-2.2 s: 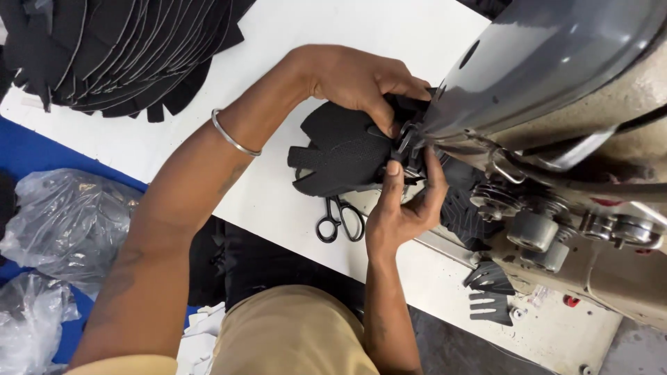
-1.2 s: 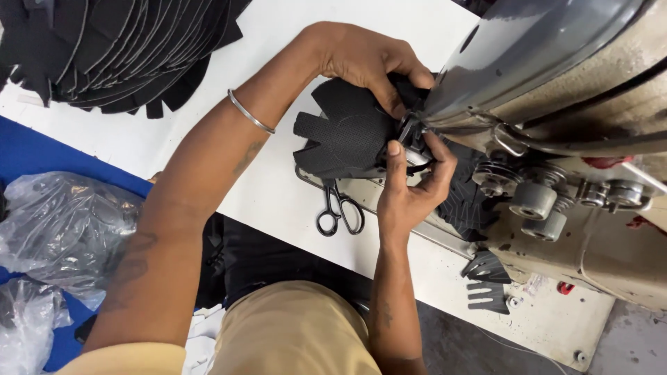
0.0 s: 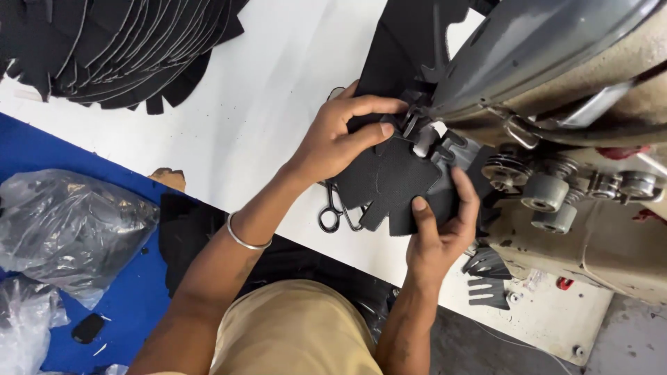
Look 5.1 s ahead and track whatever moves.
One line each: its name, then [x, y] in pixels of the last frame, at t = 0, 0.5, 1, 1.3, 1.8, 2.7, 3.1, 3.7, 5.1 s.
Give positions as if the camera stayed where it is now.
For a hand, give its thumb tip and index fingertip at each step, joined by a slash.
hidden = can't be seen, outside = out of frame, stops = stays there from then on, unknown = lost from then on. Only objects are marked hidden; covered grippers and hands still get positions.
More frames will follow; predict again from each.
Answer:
black fabric shoe upper: [401, 141] [394, 124] [404, 125] [409, 137] [356, 113] [417, 121] [368, 29] [362, 50] [388, 54]
left hand: [388, 130]/[399, 110] [394, 131]/[402, 108] [397, 133]/[410, 109] [406, 143]/[410, 115] [411, 158]/[398, 130] [402, 120]/[436, 92] [383, 80]/[381, 21] [385, 99]/[361, 22] [317, 112]/[312, 91]
right hand: [417, 200]/[453, 173] [575, 297]/[611, 270] unknown

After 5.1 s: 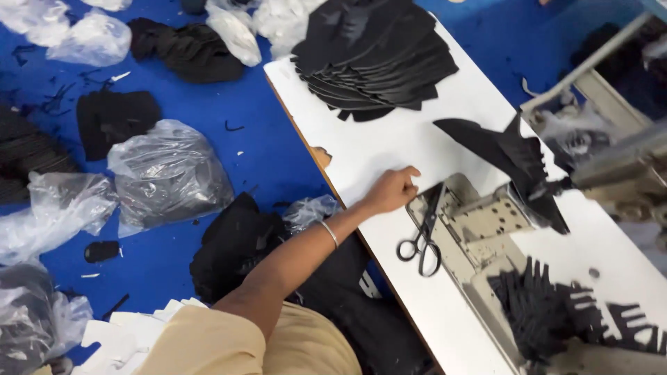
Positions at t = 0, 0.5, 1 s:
left hand: [416, 190]/[419, 178] [412, 192]/[414, 182] [403, 197]/[406, 186]

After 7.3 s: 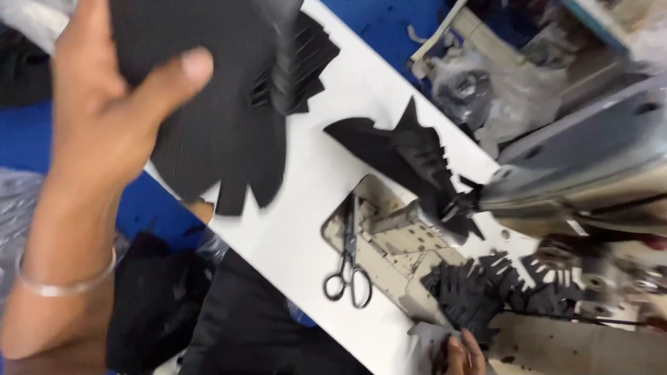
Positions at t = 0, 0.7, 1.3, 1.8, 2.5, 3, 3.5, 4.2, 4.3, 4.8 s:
black fabric shoe upper: [214, 83] [272, 244] [275, 242] [283, 242] [270, 251] [342, 307] [358, 330] [355, 320] [353, 319] [349, 318]
grey comb-shaped overlay piece: [432, 344] [342, 263] [271, 236] [274, 233] [271, 245] [329, 328] [345, 344] [343, 331] stops
left hand: [205, 66]/[176, 5] [254, 224]/[249, 199] [258, 232]/[246, 195] [259, 232]/[247, 198] [252, 248]/[246, 215] [311, 315]/[324, 283] [345, 330]/[352, 304] [346, 322]/[356, 287] [348, 320]/[356, 288] [344, 314]/[351, 288]
right hand: [455, 348]/[462, 340] [361, 252]/[361, 245] [279, 219]/[280, 218] [303, 213]/[304, 204] [321, 234]/[324, 219] [377, 328]/[380, 297] [365, 358]/[382, 327] [358, 343]/[377, 312] stops

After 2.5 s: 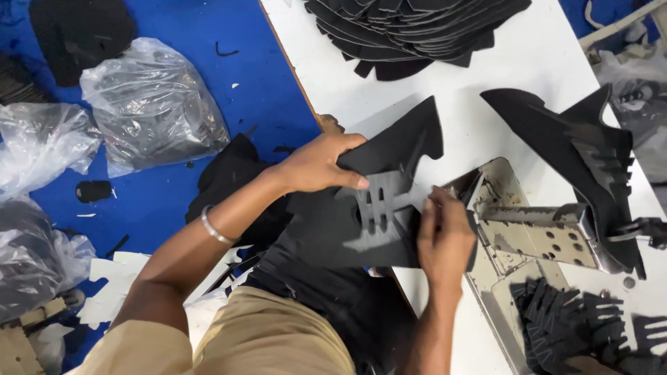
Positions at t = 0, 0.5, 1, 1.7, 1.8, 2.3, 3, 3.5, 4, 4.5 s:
black fabric shoe upper: [375, 198] [434, 280] [431, 307] [426, 297] [424, 295] [419, 292] [420, 292] [456, 295] [489, 255] [514, 215]
grey comb-shaped overlay piece: [380, 193] [414, 293] [415, 313] [412, 301] [412, 301] [409, 297] [410, 298] [441, 298] [489, 260] [530, 228]
left hand: [365, 187]/[366, 154] [414, 274]/[429, 251] [431, 302]/[439, 282] [428, 295]/[441, 268] [429, 294]/[440, 269] [424, 287]/[433, 266] [421, 295]/[457, 266] [466, 291]/[475, 294] [529, 245]/[525, 256] [557, 217]/[557, 227]
right hand: [430, 204]/[437, 190] [457, 315]/[467, 289] [421, 334]/[447, 315] [417, 318]/[444, 300] [417, 317]/[444, 300] [416, 314]/[442, 296] [414, 313]/[442, 294] [444, 321]/[485, 310] [486, 287]/[531, 282] [532, 250]/[572, 254]

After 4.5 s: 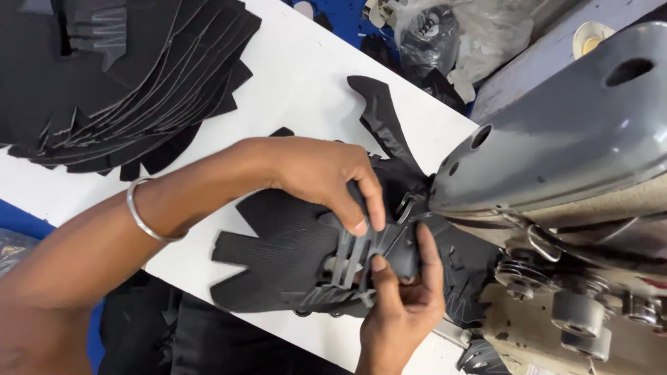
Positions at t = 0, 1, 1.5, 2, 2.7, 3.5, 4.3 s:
black fabric shoe upper: [333, 245] [347, 219] [348, 221] [348, 231] [342, 230] [348, 243] [352, 227]
grey comb-shaped overlay piece: [356, 245] [370, 225] [370, 227] [370, 234] [365, 231] [375, 232] [382, 209]
left hand: [355, 235]/[375, 229] [376, 285]/[385, 267] [385, 287]/[397, 271] [388, 288]/[398, 272] [368, 308]/[388, 257] [396, 238]/[394, 206] [403, 211]/[416, 202]
right hand: [377, 259]/[419, 228] [392, 279]/[395, 269] [402, 280]/[399, 262] [415, 279]/[430, 252] [401, 270]/[423, 243] [404, 253]/[433, 234] [412, 243]/[440, 233]

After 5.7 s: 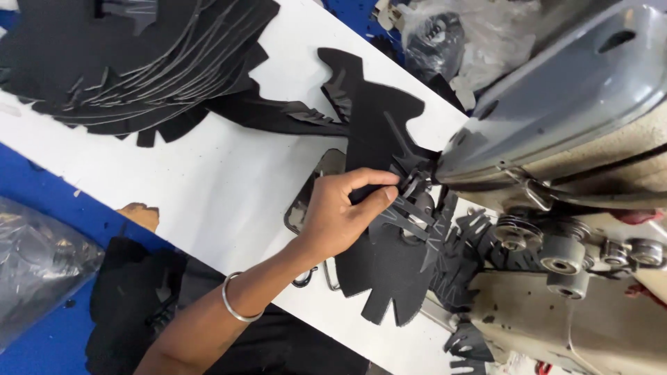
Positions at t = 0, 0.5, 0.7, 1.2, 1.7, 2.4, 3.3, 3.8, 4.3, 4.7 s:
black fabric shoe upper: [297, 112] [297, 112] [297, 112] [286, 147] [219, 177] [109, 77] hidden hidden hidden hidden
black fabric shoe upper: [388, 203] [382, 197] [380, 194] [373, 198] [373, 198] [373, 198] [368, 215] [373, 210] [379, 214] [372, 209]
grey comb-shaped overlay piece: [401, 214] [401, 208] [400, 204] [396, 210] [396, 210] [396, 210] [393, 210] [395, 212] [402, 224] [388, 218]
black-handled scissors: [316, 271] [316, 271] [316, 271] [290, 241] [322, 253] [313, 244] [339, 216] stops
left hand: [393, 193]/[396, 179] [387, 194]/[385, 178] [370, 208]/[372, 186] [326, 150]/[336, 138] [256, 181]/[237, 168] [284, 25]/outside [377, 207]/[374, 188] [380, 181]/[390, 166] [367, 188]/[355, 148] [384, 206]/[375, 167]

